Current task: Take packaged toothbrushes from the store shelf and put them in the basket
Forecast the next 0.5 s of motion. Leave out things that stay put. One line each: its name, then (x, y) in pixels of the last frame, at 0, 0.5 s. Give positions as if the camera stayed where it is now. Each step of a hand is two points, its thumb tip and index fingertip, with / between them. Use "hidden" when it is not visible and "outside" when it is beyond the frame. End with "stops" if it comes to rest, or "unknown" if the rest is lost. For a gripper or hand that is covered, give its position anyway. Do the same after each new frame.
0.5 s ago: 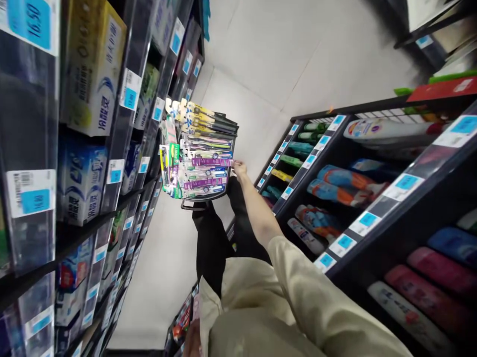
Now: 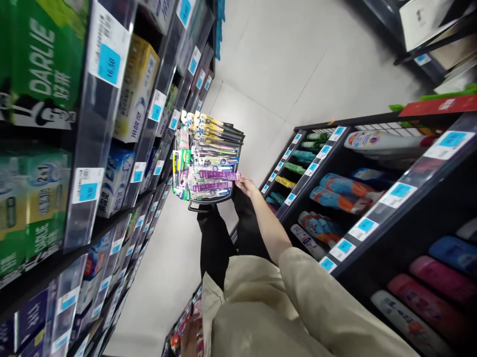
purple toothbrush pack: (217, 176) (212, 224)
right hand: (236, 177)/(239, 176) (233, 221)/(236, 216)

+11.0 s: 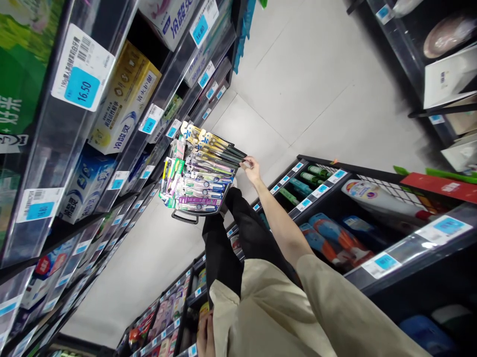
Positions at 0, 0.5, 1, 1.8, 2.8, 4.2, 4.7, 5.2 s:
yellow and black toothbrush pack: (216, 152) (217, 152) (218, 151) (219, 151) (269, 152) (248, 221) outside outside
right hand: (240, 162)/(243, 160) (239, 163)/(244, 158) (239, 165)/(243, 160) (240, 165)/(242, 160) (269, 171)/(273, 172) (269, 257)/(267, 244) unknown

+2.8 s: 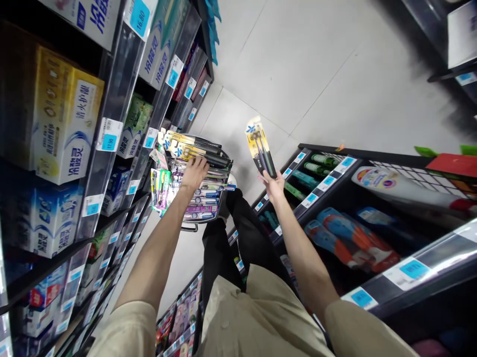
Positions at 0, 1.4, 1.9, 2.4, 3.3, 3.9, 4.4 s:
yellow and black toothbrush pack: (261, 149) (227, 254) outside outside outside outside outside
right hand: (263, 171)/(268, 170) (258, 289)/(256, 269) unknown

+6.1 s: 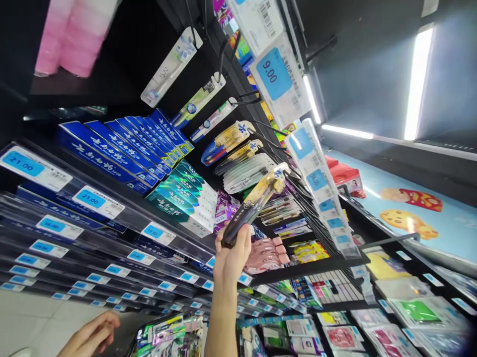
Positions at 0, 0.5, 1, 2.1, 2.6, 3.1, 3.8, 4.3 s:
yellow and black toothbrush pack: (253, 206) (237, 170) (232, 164) (229, 160) (229, 160) hidden hidden hidden
right hand: (245, 223)/(236, 227) (243, 174)/(233, 181) (242, 167)/(234, 173) unknown

